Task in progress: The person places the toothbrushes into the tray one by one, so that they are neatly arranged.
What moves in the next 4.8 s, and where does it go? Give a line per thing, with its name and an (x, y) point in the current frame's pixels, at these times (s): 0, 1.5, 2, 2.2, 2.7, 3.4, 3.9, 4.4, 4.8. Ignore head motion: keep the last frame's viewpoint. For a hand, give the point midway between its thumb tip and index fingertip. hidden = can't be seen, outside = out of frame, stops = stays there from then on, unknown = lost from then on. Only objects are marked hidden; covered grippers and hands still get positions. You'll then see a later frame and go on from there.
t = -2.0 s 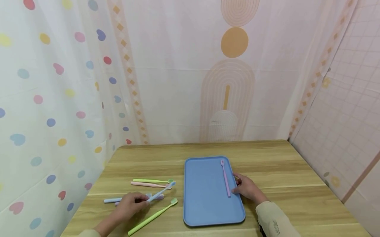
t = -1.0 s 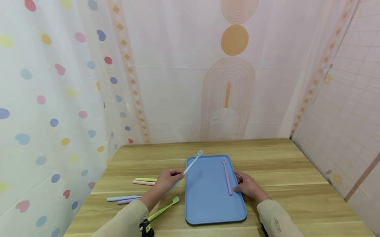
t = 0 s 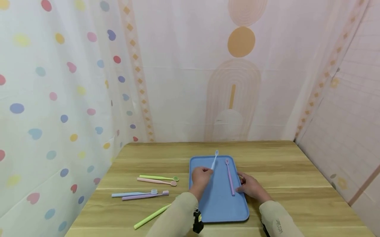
light blue toothbrush: (211, 170) (225, 175) stops
left hand: (203, 171) (215, 178) (214, 169) (212, 166) (196, 162) (181, 168) (161, 183) (153, 194) (151, 204)

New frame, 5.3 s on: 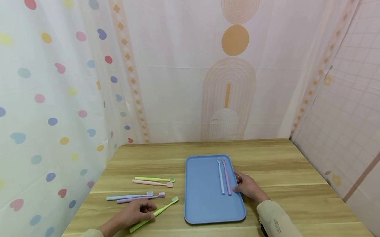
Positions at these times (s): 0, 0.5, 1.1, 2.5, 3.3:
lime green toothbrush: (155, 214) (156, 212) (155, 202) (172, 174) (189, 172)
left hand: (148, 210) (148, 211) (147, 204) (166, 174) (185, 168)

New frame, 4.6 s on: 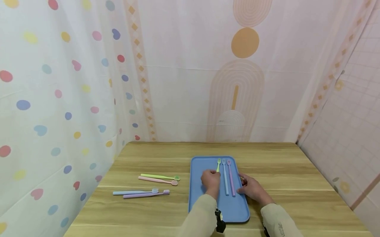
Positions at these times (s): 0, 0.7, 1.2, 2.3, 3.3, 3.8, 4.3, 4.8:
left hand: (209, 172) (210, 177) (209, 175) (191, 154) (143, 167) (123, 181) (122, 187) (120, 189)

